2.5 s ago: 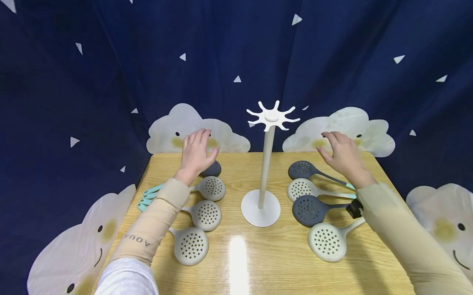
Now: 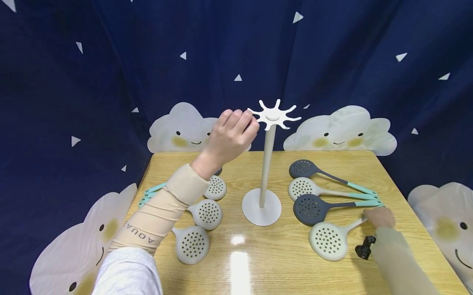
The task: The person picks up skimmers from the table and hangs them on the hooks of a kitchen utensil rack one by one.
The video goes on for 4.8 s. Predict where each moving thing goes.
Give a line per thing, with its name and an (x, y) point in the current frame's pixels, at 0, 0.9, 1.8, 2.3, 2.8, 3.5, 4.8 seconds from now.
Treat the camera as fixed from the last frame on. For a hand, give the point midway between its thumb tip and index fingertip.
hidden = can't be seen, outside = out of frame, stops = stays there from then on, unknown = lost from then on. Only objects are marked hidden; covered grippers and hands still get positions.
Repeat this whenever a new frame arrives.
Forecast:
white skimmer with mint handle: (350, 228) (350, 229) (346, 210) (342, 190) (331, 178) (309, 159) (293, 157)
right hand: (372, 218) (372, 218) (369, 171) (358, 142) (341, 130) (311, 126) (292, 133)

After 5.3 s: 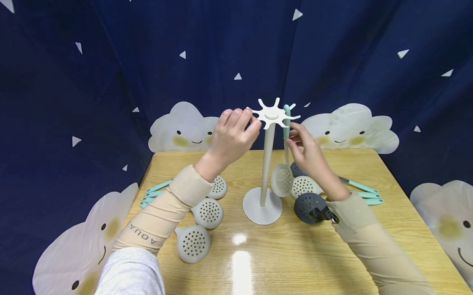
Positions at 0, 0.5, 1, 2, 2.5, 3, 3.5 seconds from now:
right hand: (289, 133) (286, 133) (286, 134) (292, 135) (339, 140) (371, 169) (373, 191)

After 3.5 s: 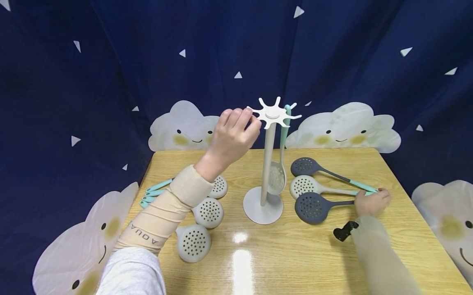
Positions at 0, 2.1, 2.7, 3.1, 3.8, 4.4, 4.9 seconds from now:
dark gray skimmer with mint handle: (336, 203) hidden (335, 201) (334, 194) (332, 177) (328, 170) (320, 168)

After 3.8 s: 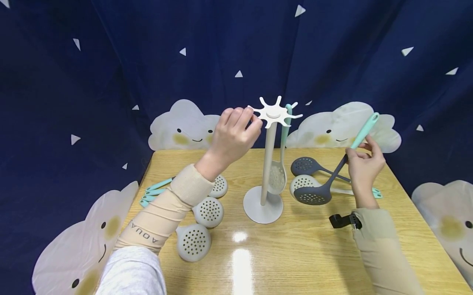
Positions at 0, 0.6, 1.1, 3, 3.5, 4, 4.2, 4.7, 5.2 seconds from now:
dark gray skimmer with mint handle: (333, 177) (328, 170) (321, 167) (302, 169) (294, 168) stops
right hand: (359, 140) (352, 131) (338, 129) (302, 142) (295, 143) (293, 143) (293, 144) (293, 144) (303, 138)

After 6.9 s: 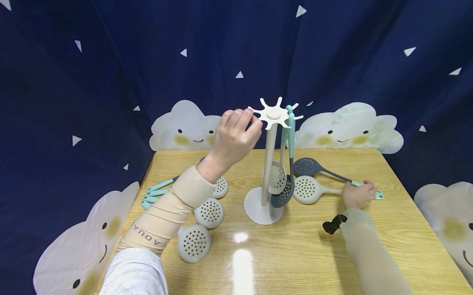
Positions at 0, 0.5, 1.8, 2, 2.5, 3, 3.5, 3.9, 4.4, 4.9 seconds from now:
white skimmer with mint handle: (330, 191) (330, 191) (330, 191) (330, 191) (331, 185) (331, 178) (333, 173) (332, 172) (330, 174) (325, 180)
right hand: (360, 183) (361, 194) (350, 192) (351, 191) (357, 182) (359, 165) (353, 150) (348, 144) (337, 143) (325, 151)

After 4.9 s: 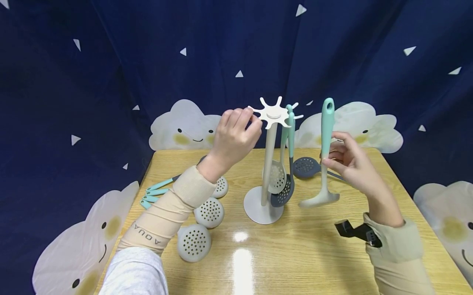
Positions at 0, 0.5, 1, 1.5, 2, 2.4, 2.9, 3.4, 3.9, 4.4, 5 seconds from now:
white skimmer with mint handle: (324, 179) (316, 189) (308, 192) (303, 195) (298, 194) (293, 191) (288, 188) (285, 184) stops
right hand: (325, 151) (313, 159) (304, 165) (298, 166) (294, 165) (291, 164) (289, 163) (287, 163) (286, 163) (294, 159) (313, 171)

